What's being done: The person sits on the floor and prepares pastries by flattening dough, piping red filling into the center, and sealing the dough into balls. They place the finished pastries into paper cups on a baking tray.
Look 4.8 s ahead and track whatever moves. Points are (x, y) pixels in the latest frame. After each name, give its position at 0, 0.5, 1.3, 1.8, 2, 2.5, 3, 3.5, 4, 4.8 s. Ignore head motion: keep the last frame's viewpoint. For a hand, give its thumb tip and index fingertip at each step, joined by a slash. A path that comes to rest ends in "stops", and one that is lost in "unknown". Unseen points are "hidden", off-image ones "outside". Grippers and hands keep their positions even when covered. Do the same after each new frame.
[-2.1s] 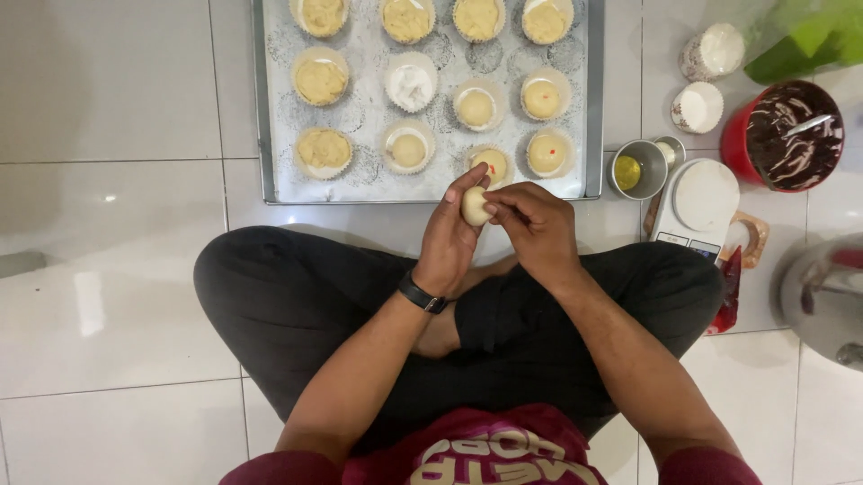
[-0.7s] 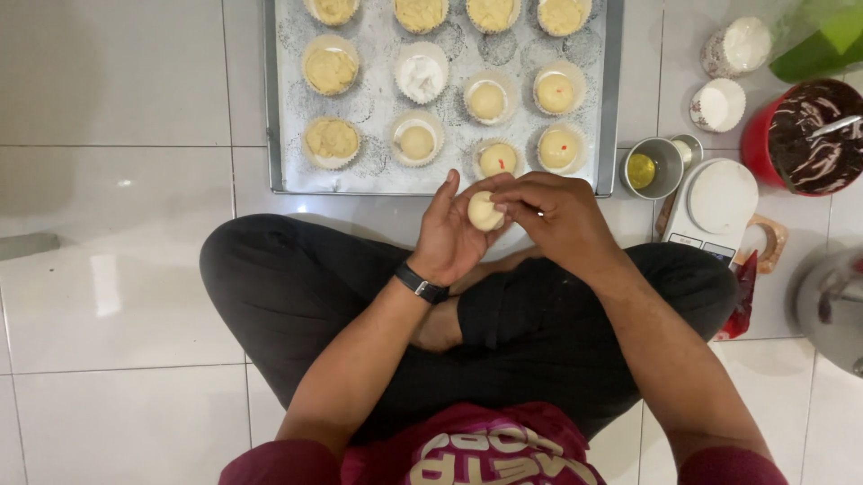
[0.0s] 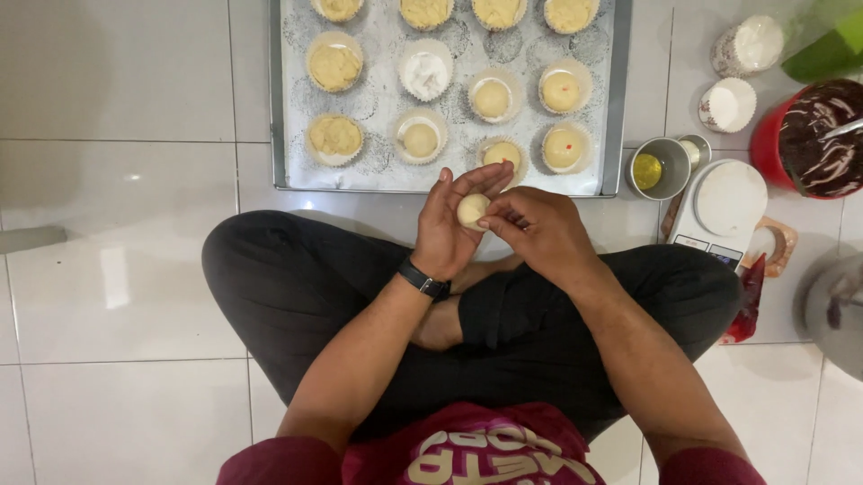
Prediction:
left hand: (444, 168)/(499, 163) (450, 167)/(506, 175) (448, 170)/(499, 161) (455, 173)/(513, 181) (454, 172)/(512, 179) (450, 172)/(510, 164) (451, 165)/(522, 173) (442, 167)/(505, 163) (444, 168)/(500, 159) (443, 181)/(495, 152)
right hand: (485, 219)/(488, 210) (489, 226)/(481, 221) (484, 214)/(478, 207) (495, 218)/(484, 212) (487, 235)/(482, 219) (484, 226)/(478, 218) (485, 245)/(468, 232) (480, 237)/(472, 221) (483, 226)/(471, 217) (480, 226)/(469, 219)

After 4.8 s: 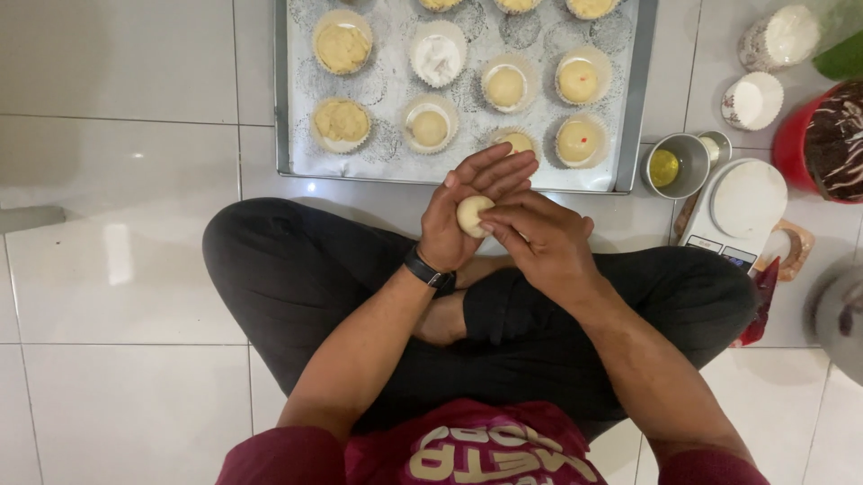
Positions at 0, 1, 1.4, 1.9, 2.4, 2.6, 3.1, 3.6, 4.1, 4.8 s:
smooth round dough ball: (476, 216) (484, 220) (485, 220) (480, 219) (478, 216) (478, 216) (486, 224) (478, 218) (467, 216) (447, 219)
left hand: (451, 174)/(506, 145) (443, 159)/(519, 153) (461, 160)/(534, 172) (457, 164)/(525, 172) (445, 159)/(518, 151) (451, 154)/(523, 155) (466, 154)/(542, 170) (445, 153)/(526, 153) (404, 161)/(498, 136) (382, 167)/(465, 129)
right hand: (488, 222)/(476, 215) (499, 229)/(486, 220) (495, 238)/(480, 224) (494, 243)/(482, 232) (484, 225)/(486, 219) (494, 227)/(485, 219) (497, 236)/(483, 230) (495, 226)/(486, 218) (491, 230)/(481, 209) (431, 313)/(459, 220)

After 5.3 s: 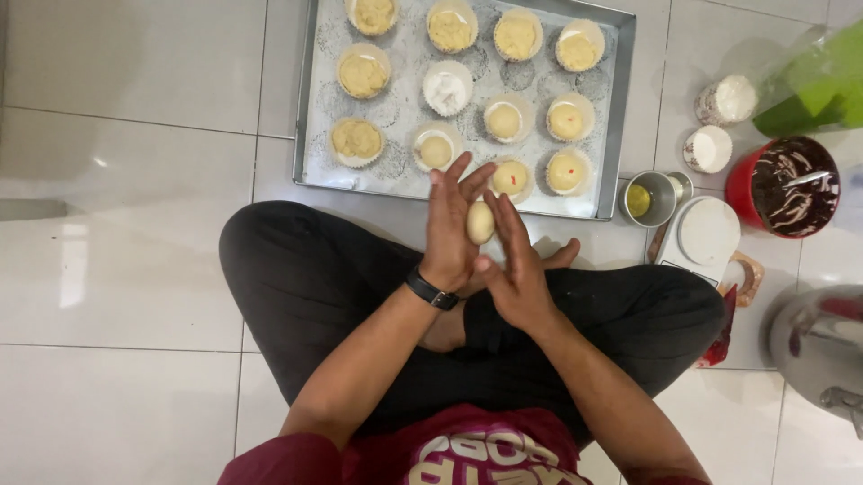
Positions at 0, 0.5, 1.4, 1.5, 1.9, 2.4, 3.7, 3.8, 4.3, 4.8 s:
smooth round dough ball: (480, 222) (504, 219) (513, 234) (515, 232) (483, 232) (489, 241) (504, 253) (508, 259) (517, 261) (516, 261)
left hand: (429, 179)/(470, 153) (451, 175)/(493, 159) (462, 177)/(513, 173) (466, 176)/(518, 175) (428, 185)/(505, 161) (438, 170)/(530, 177) (463, 174)/(553, 191) (474, 174)/(559, 207) (484, 177)/(560, 218) (475, 180)/(510, 216)
right hand: (472, 261)/(503, 194) (549, 219)/(515, 193) (497, 265)/(546, 185) (500, 262)/(551, 182) (463, 257)/(496, 209) (565, 300)/(549, 184) (590, 335)/(566, 201) (572, 339)/(541, 202) (594, 302)/(523, 191) (608, 276)/(516, 179)

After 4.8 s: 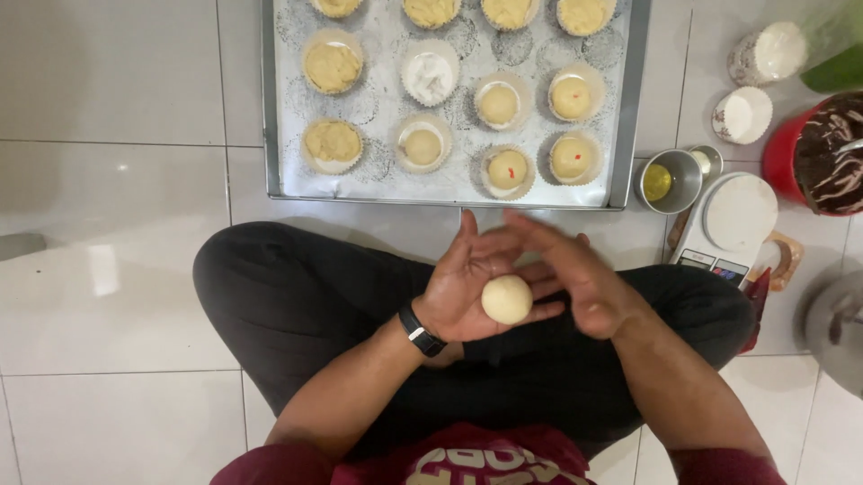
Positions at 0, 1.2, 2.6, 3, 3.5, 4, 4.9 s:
smooth round dough ball: (507, 299) (488, 273) (507, 307) (509, 305) (508, 303) (512, 300) (484, 236)
left hand: (458, 203)/(496, 249) (430, 188)/(534, 180) (451, 191)/(549, 252) (453, 207)/(558, 249) (453, 190)/(562, 247) (456, 187)/(548, 258) (430, 172)/(478, 157)
right hand: (609, 334)/(505, 199) (522, 368)/(489, 245) (597, 333)/(472, 233) (607, 329)/(484, 230) (602, 321)/(482, 237) (583, 317)/(475, 240) (511, 215)/(488, 205)

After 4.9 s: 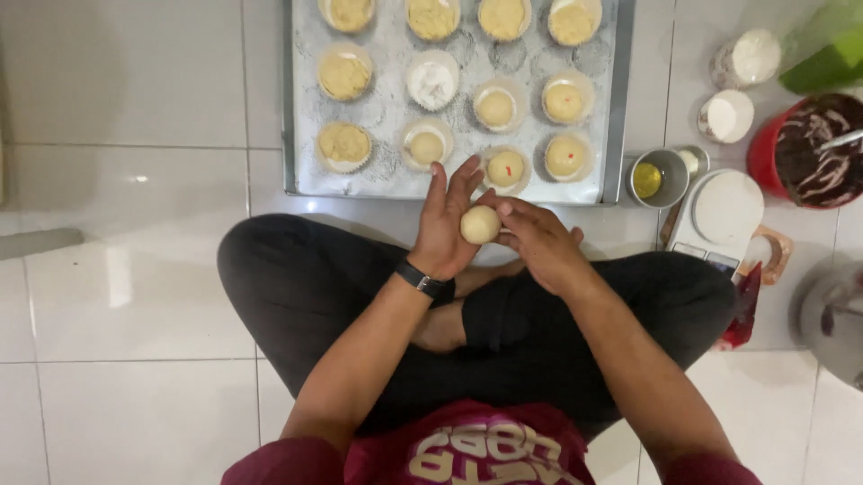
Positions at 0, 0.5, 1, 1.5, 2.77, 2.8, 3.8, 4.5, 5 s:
smooth round dough ball: (480, 225) (458, 185) (442, 93) (431, 79) (425, 74) (426, 74) (432, 84) stops
left hand: (430, 166)/(474, 156) (420, 135)/(437, 150) (410, 41)/(416, 63) (410, 22)/(414, 47) outside/(411, 27) outside/(411, 27) (398, 23)/(394, 50) (418, 114)/(426, 106) (439, 68)/(442, 58)
right hand: (503, 203)/(483, 197) (499, 162)/(472, 172) (462, 55)/(450, 71) (443, 17)/(441, 54) (418, 8)/(441, 40) (420, 7)/(442, 38) (457, 71)/(459, 48) (454, 129)/(441, 125) (516, 39)/(512, 25)

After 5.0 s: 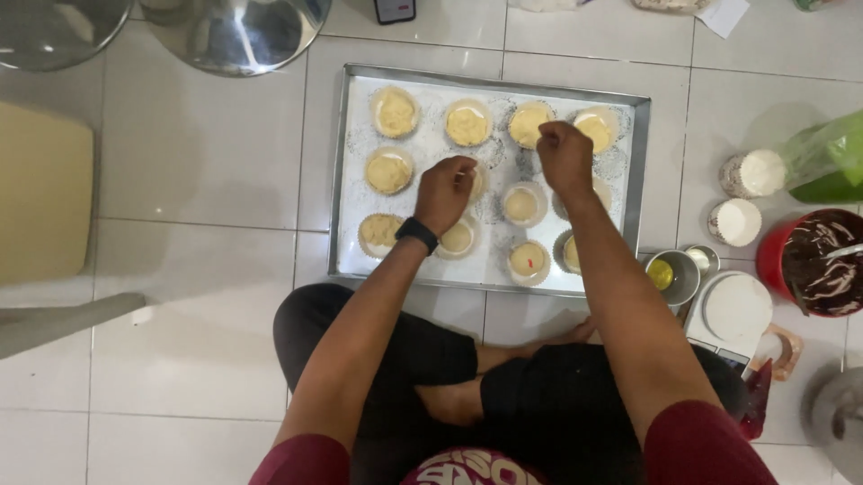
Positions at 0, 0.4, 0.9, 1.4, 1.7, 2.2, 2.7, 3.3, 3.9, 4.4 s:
lumpy piece of dough: (592, 132) (587, 132) (590, 126) (606, 124) (642, 114) (601, 164) (569, 261) (563, 273) (560, 278) (574, 263)
left hand: (472, 171)/(475, 161) (545, 158)/(547, 147) (574, 150)/(578, 143) (566, 155)/(566, 154) (569, 156)/(570, 152) (608, 183)/(594, 157) (550, 266)/(540, 213) (544, 273)/(530, 233) (557, 271)/(546, 241) (547, 254)/(548, 237)
right hand: (542, 142)/(538, 130) (586, 143)/(592, 123) (587, 133)/(584, 123) (616, 120)/(609, 109) (654, 113)/(645, 98) (600, 183)/(608, 142) (575, 254)/(572, 235) (563, 283)/(569, 244) (586, 262)/(585, 238) (596, 251)/(601, 229)

